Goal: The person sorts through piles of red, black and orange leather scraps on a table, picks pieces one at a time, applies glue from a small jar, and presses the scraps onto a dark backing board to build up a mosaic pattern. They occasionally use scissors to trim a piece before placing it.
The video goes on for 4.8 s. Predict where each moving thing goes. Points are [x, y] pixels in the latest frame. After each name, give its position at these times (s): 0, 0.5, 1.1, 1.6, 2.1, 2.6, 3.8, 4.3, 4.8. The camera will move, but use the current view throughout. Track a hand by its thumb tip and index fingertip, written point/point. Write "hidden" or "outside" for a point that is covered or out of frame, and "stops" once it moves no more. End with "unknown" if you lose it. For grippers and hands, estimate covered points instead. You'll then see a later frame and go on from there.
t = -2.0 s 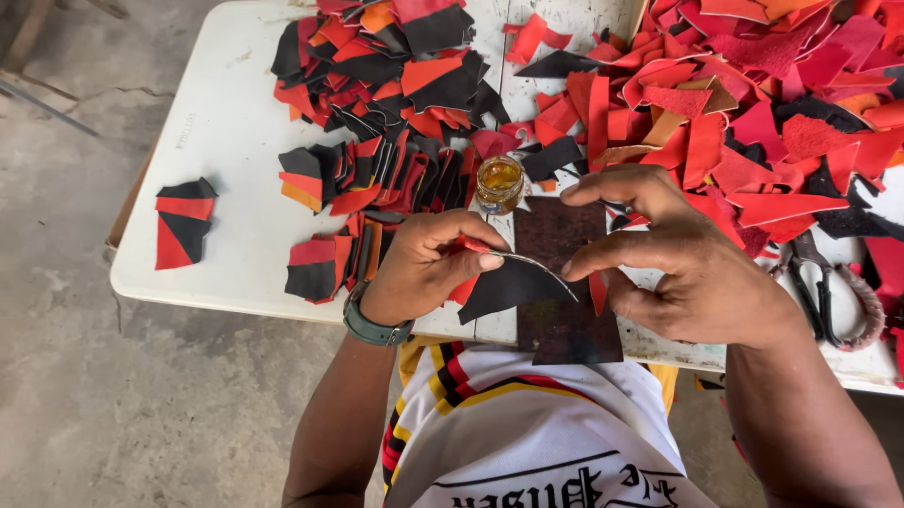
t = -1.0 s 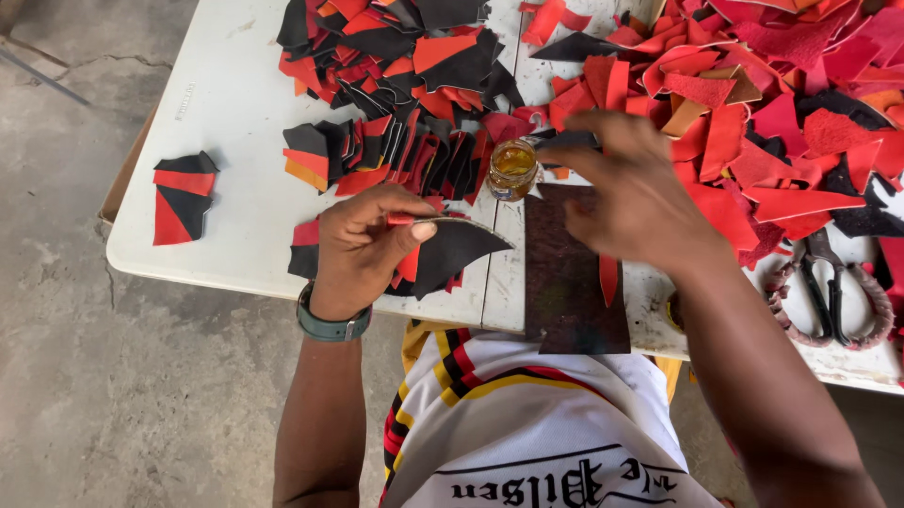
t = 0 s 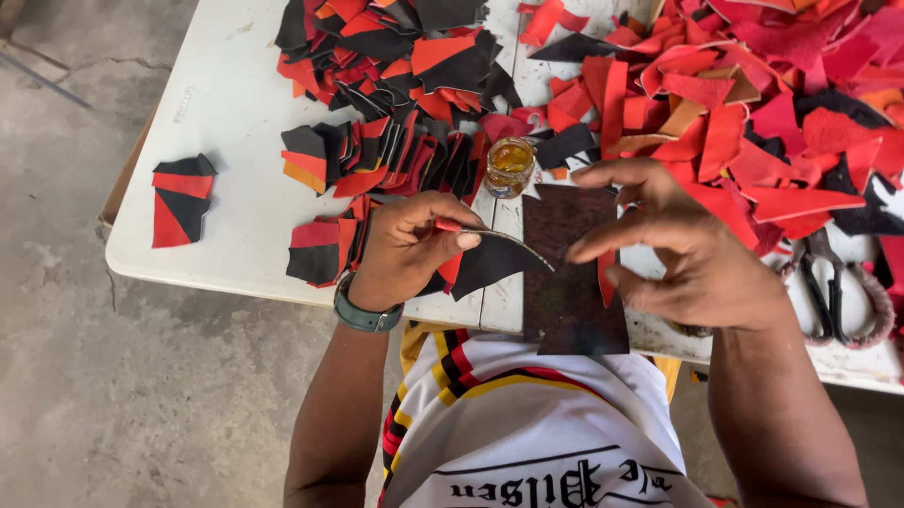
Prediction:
red and black leather patch: [483, 261] [506, 261] [545, 272] [553, 281] stops
pointed red leather strip: [607, 275] [607, 275] [607, 275] [613, 291] [526, 308] [510, 250] [583, 248] [582, 248] [623, 230]
left hand: [474, 239]/[473, 227] [487, 237]/[487, 224] [537, 261]/[545, 242] [613, 269]/[609, 270] [540, 309]/[538, 297] [503, 247]/[513, 205] [535, 247]/[553, 202] [540, 244]/[550, 210] [561, 245]/[570, 190]
right hand: [611, 277]/[581, 261] [631, 296]/[592, 288] [716, 284]/[717, 243] [646, 168]/[607, 127] [544, 171]/[508, 171] [619, 223]/[590, 175] [622, 316]/[586, 281] [622, 336]/[579, 310] [610, 345]/[588, 246]

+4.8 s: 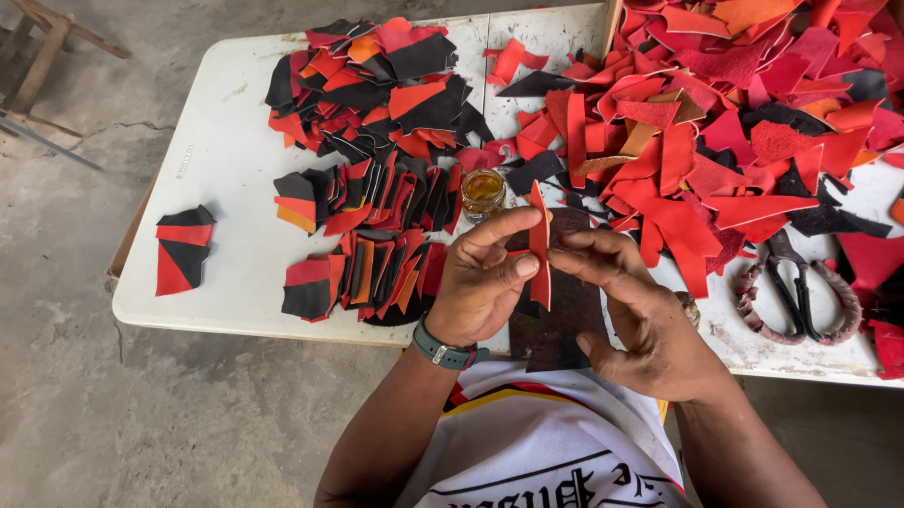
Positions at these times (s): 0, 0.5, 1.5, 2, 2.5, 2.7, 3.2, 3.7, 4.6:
pointed red leather strip: [540, 247] [538, 233] [542, 275] [548, 288] [548, 251] [543, 244] [542, 238] [547, 278] [573, 276]
left hand: [530, 266]/[533, 215] [526, 268]/[529, 198] [529, 279]/[538, 232] [538, 290]/[547, 243] [538, 271]/[535, 205] [532, 263]/[530, 211] [532, 267]/[534, 207] [533, 290]/[547, 236] [513, 210]/[474, 143]
right hand: [586, 358]/[553, 265] [576, 334]/[560, 274] [601, 324]/[574, 295] [618, 275]/[601, 216] [605, 314]/[570, 271] [597, 314]/[572, 295] [584, 346]/[549, 318] [607, 285]/[569, 246] [687, 317]/[701, 280]

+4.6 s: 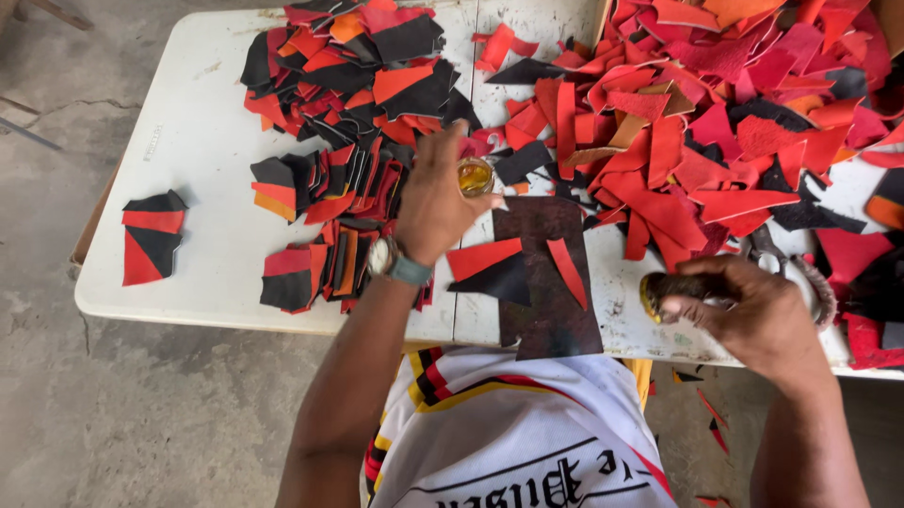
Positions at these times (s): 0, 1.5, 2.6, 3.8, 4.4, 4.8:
small glass glue jar: [473, 179] [547, 326] [535, 222] [460, 78] [483, 93] [486, 92]
glue-crusted jar lid: [672, 295] [589, 297] [580, 179] [460, 30] [480, 62] [486, 55]
left hand: [500, 200]/[461, 130] [531, 341]/[554, 318] [564, 255]/[530, 177] [492, 83]/[443, 43] [506, 108]/[463, 55] [487, 198]/[481, 161]
right hand: [669, 309]/[683, 273] [620, 332]/[607, 279] [575, 201]/[589, 164] [675, 227]/[679, 222] [646, 318]/[640, 308] [642, 310]/[642, 312]

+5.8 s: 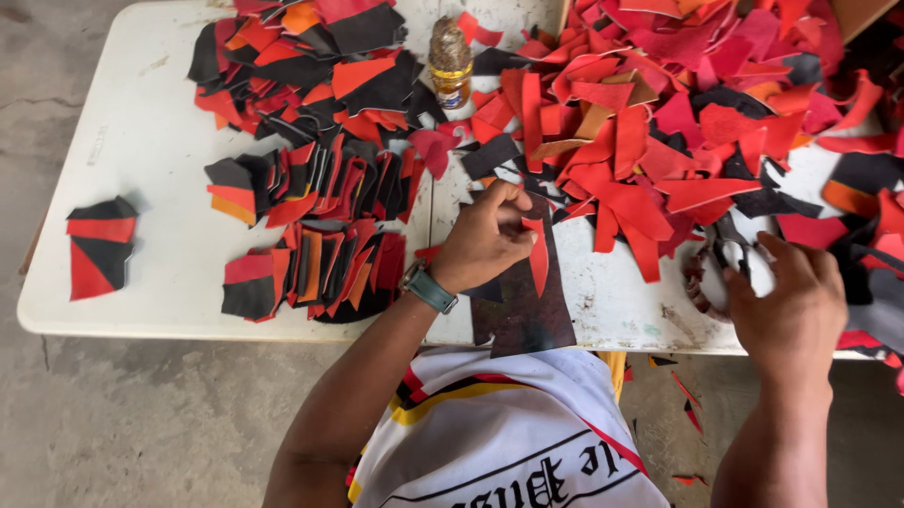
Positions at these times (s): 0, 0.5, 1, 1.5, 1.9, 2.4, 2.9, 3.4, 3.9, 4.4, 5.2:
pointed red leather strip: [537, 254] [548, 260] [549, 273] [531, 246] [523, 227] [533, 202] [557, 154] [537, 157] [539, 157] [529, 156] [524, 157]
scissors with wrapped handles: [730, 257] [732, 265] [732, 265] [725, 262] [770, 301] [829, 272] [581, 294] [568, 289] [561, 283] [555, 286] [554, 285]
left hand: [533, 234]/[524, 207] [490, 233]/[474, 192] [517, 277]/[495, 224] [524, 242]/[519, 222] [515, 239]/[515, 203] [518, 220]/[522, 174] [556, 177]/[558, 118] [542, 176]/[539, 120] [540, 178]/[540, 118] [531, 173]/[527, 116] [527, 176]/[523, 122]
right hand: [725, 272]/[762, 238] [557, 259]/[562, 223] [561, 270]/[566, 235] [718, 277]/[758, 258] [786, 333]/[761, 317] [760, 288]/[783, 280] [541, 299]/[551, 293] [532, 292]/[544, 299] [526, 282]/[535, 301] [520, 296]/[529, 296] [523, 291]/[530, 300]

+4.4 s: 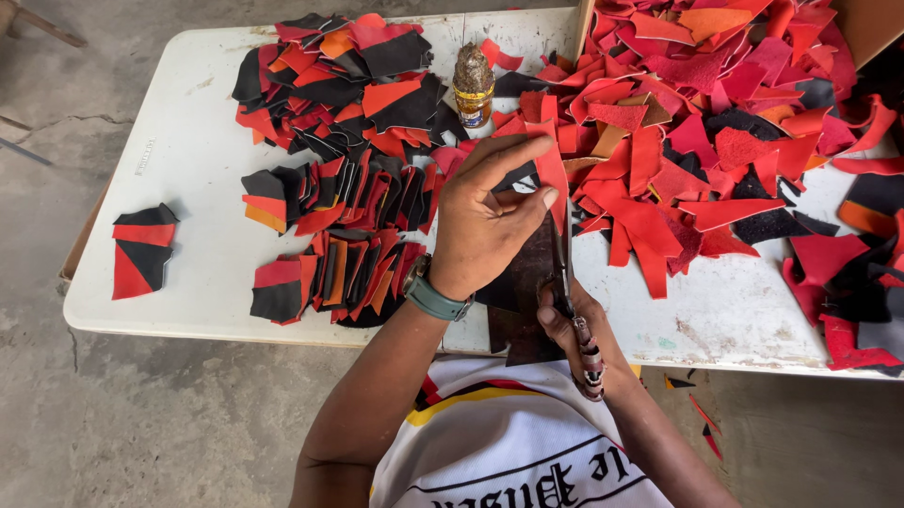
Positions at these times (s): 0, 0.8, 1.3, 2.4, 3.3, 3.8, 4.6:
pointed red leather strip: [551, 172] [547, 173] [545, 174] [564, 210] [579, 247] [558, 255] [583, 295]
scissors with wrapped handles: [572, 301] [571, 300] [569, 300] [581, 297] [632, 282] [714, 281] [702, 284]
left hand: [551, 190]/[549, 137] [547, 192]/[544, 142] [546, 192]/[540, 141] [564, 234]/[566, 181] [578, 266]/[581, 215] [557, 276]/[536, 194] [499, 279]/[483, 258]
right hand: [537, 310]/[546, 310] [540, 305]/[548, 315] [536, 305]/[547, 312] [547, 302]/[548, 311] [599, 299]/[597, 303] [635, 280]/[645, 257] [594, 288]/[593, 286]

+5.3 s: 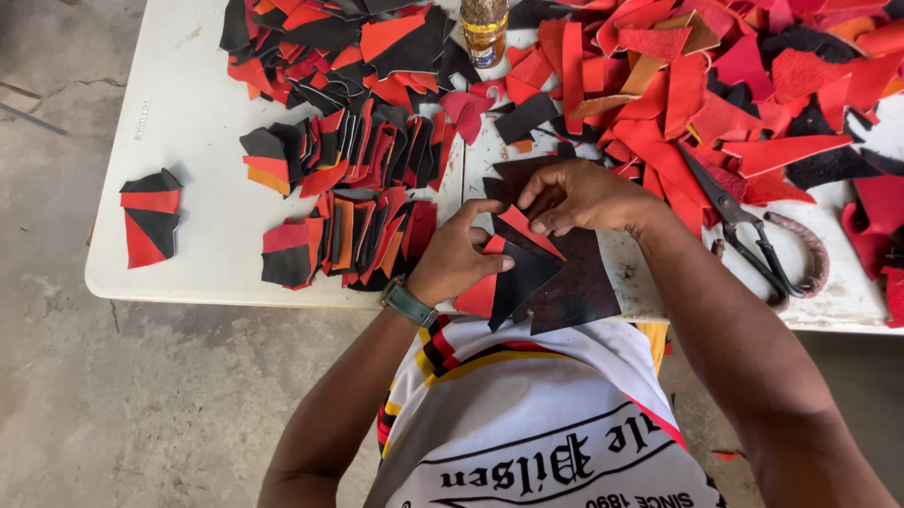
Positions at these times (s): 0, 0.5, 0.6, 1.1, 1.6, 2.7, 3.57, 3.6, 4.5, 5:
red and black leather patch: [506, 279] [506, 281] [506, 281] [507, 281] [507, 280] [538, 236] [553, 167] [552, 166] [533, 156] [528, 141]
pointed red leather strip: [528, 230] [521, 240] [521, 240] [521, 240] [523, 241] [579, 223] [612, 196] [611, 195] [595, 177] [589, 154]
left hand: [509, 265]/[498, 204] [508, 263]/[490, 212] [507, 262]/[491, 212] [508, 260]/[495, 210] [507, 262]/[497, 222] [562, 182]/[550, 167] [592, 182]/[585, 166] [593, 181]/[586, 167] [564, 198]/[564, 182] [556, 199]/[557, 176]
right hand: [531, 231]/[524, 210] [519, 238]/[518, 224] [519, 238]/[518, 226] [520, 233]/[518, 226] [520, 235]/[518, 228] [584, 190]/[591, 196] [614, 194]/[611, 205] [613, 193]/[612, 208] [585, 215]/[597, 172] [581, 214]/[589, 171]

